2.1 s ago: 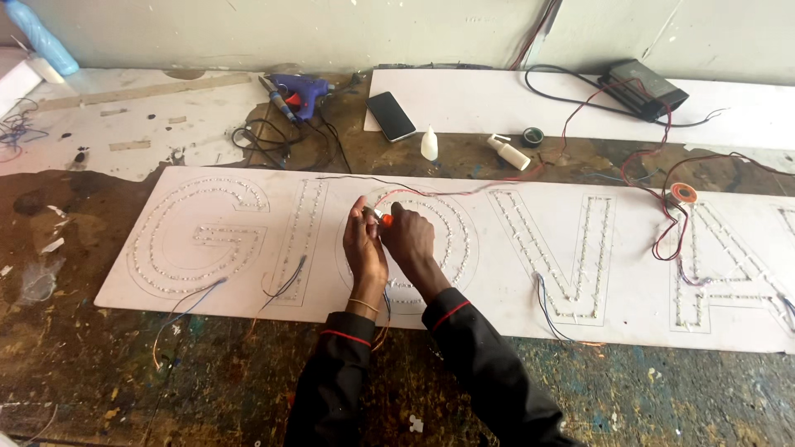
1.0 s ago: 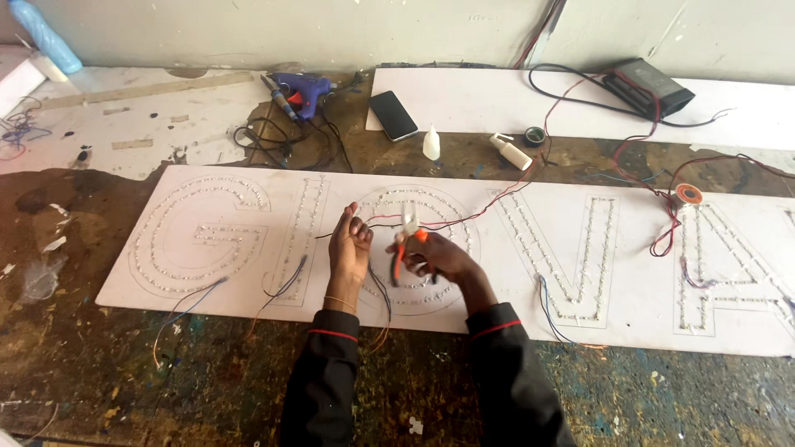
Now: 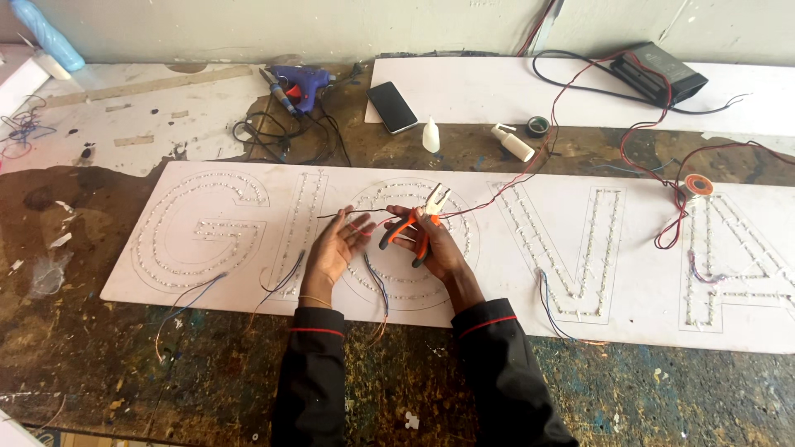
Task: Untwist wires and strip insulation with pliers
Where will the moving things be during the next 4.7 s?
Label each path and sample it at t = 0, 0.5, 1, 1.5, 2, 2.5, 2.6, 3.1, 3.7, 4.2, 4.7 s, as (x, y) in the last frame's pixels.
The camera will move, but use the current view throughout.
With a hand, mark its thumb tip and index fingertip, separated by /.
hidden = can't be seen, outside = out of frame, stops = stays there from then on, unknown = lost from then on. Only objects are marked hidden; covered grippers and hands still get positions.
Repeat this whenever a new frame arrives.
orange-handled pliers: (420, 220) (410, 230) (379, 242) (391, 233) (394, 229) (395, 229) (398, 227) (409, 229) (418, 218) (421, 222) (428, 225)
red and black twisted wire: (499, 192) (492, 188) (503, 198) (511, 196) (517, 194) (522, 191) (522, 190) (521, 186) (515, 169) stops
left hand: (342, 209)/(353, 206) (333, 205)/(335, 196) (367, 209)/(368, 192) (379, 212)/(368, 183) (376, 210)/(377, 199) (385, 213)/(388, 198) (386, 213)/(387, 191) (383, 211)/(393, 200) (388, 206)/(398, 202) (393, 212)/(396, 219) (402, 215)/(405, 219)
right hand: (418, 207)/(394, 206) (407, 229)/(377, 233) (365, 242)/(358, 253) (372, 236)/(374, 249) (379, 228)/(382, 245) (378, 232)/(381, 248) (382, 231)/(382, 245) (399, 237)/(410, 244) (410, 220)/(420, 221) (414, 223)/(427, 221) (420, 226)/(430, 227)

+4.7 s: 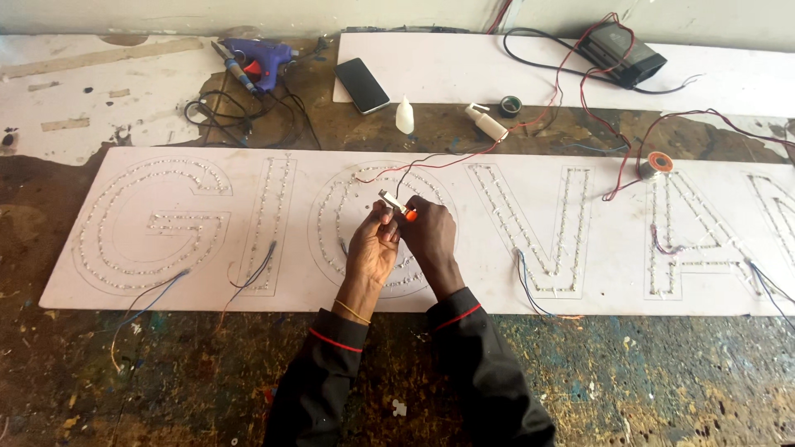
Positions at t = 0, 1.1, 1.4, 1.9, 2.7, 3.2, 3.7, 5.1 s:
orange-handled pliers: (406, 214) (383, 207) (382, 211) (388, 209) (394, 203) (399, 201) (403, 200) (480, 224)
red and black twisted wire: (491, 149) (493, 146) (472, 143) (473, 144) (473, 140) (473, 141) (475, 139) (479, 131)
left hand: (379, 203)/(382, 208) (353, 204)/(355, 197) (354, 216)/(350, 207) (364, 217)/(358, 205) (378, 206)/(365, 187) (380, 206)/(380, 200) stops
right hand: (398, 215)/(408, 215) (380, 220)/(384, 211) (378, 219)/(388, 213) (380, 212)/(393, 210) (389, 213)/(396, 213) (392, 213)/(401, 206) (393, 214)/(403, 214) (383, 199)/(377, 171)

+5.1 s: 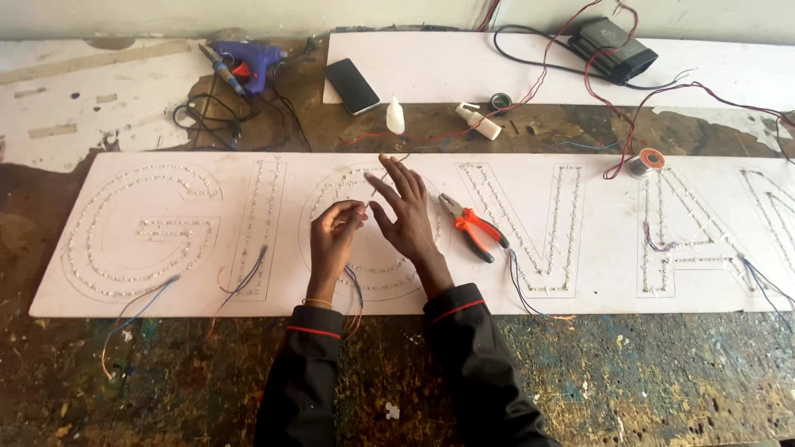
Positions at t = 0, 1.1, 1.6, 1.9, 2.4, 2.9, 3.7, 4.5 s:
red and black twisted wire: (466, 132) (483, 139) (485, 135) (489, 136) (480, 145) (489, 172) (488, 184) (489, 185)
left hand: (365, 208)/(364, 203) (342, 202)/(341, 197) (355, 205)/(352, 197) (357, 210)/(358, 204) (354, 209)/(356, 204) (343, 207)/(344, 201) (337, 209)/(339, 205) (333, 206)/(336, 202)
right hand: (372, 202)/(365, 175) (367, 211)/(365, 209) (366, 213)/(364, 211) (382, 192)/(380, 203) (390, 158)/(396, 145) (397, 184)/(396, 184) (390, 204)/(389, 201) (391, 209)/(393, 209)

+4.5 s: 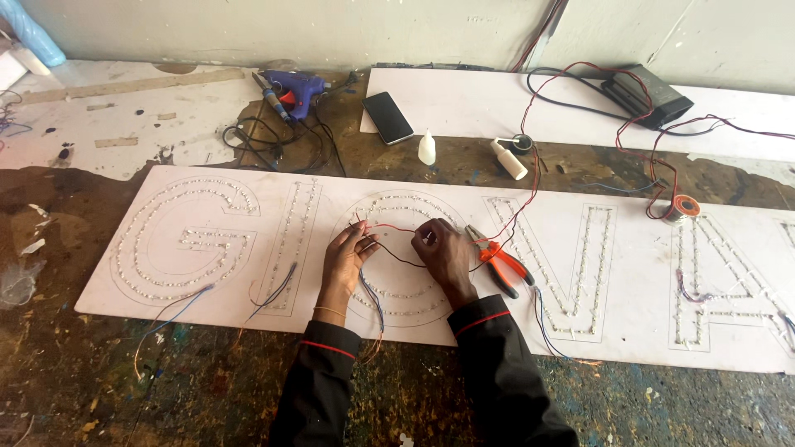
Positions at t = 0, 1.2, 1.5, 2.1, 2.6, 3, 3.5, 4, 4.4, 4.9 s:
right hand: (417, 234)/(419, 233) (401, 241)/(409, 242) (400, 242)/(408, 243) (397, 240)/(404, 241) (396, 243)/(403, 247) (387, 251)/(398, 245) (391, 247)/(402, 245) (392, 246)/(402, 245) (394, 243)/(400, 241) (388, 246)/(396, 240)

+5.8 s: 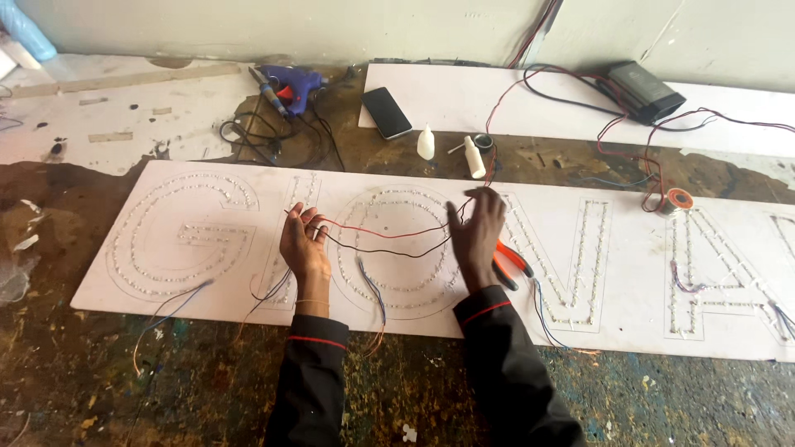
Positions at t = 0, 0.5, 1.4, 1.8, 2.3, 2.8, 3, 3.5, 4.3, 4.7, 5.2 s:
red and black twisted wire: (484, 186) (506, 187) (495, 187) (511, 188) (508, 189) (485, 210) (461, 214) (462, 221) (465, 218) stops
left hand: (291, 213)/(298, 205) (313, 208)/(320, 201) (291, 213)/(299, 205) (322, 211)/(322, 203) (310, 210)/(329, 206) (319, 210)/(343, 208) (337, 213)/(338, 197) (390, 233)/(383, 242) (299, 211)/(325, 247) (268, 220)/(303, 249) (270, 223)/(298, 246)
right hand: (448, 206)/(465, 193) (498, 191)/(508, 184) (478, 198)/(475, 195) (498, 190)/(500, 191) (498, 189)/(493, 186) (471, 191)/(477, 189) (452, 200)/(457, 202) (458, 193)/(458, 195) (491, 193)/(493, 190) (480, 209)/(482, 190) (476, 207)/(462, 201)

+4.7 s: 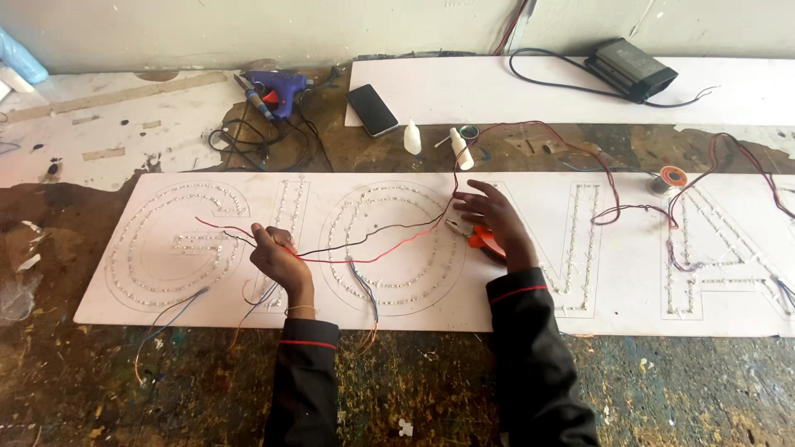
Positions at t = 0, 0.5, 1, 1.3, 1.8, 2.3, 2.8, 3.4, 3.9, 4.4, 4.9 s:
red and black twisted wire: (448, 205) (449, 204) (449, 204) (470, 216) (460, 213) (446, 211) (450, 211) (455, 210) (444, 208) (454, 206) (456, 207)
left hand: (253, 225)/(290, 251) (257, 228)/(286, 249) (246, 227)/(283, 244) (270, 219)/(284, 221) (420, 239)/(411, 252) (370, 228)/(365, 217) (380, 252)/(391, 218) (398, 235)/(397, 232) (369, 232)/(368, 233) (376, 232)/(379, 247) (363, 222)/(354, 233)
right hand: (467, 200)/(469, 180) (462, 198)/(448, 193) (449, 203)/(442, 200) (471, 218)/(468, 210) (434, 219)/(431, 216) (428, 224)/(421, 214) (445, 222)/(440, 210) (442, 219)/(443, 214) (431, 223)/(428, 214) (442, 215)/(438, 200) (432, 219)/(438, 206)

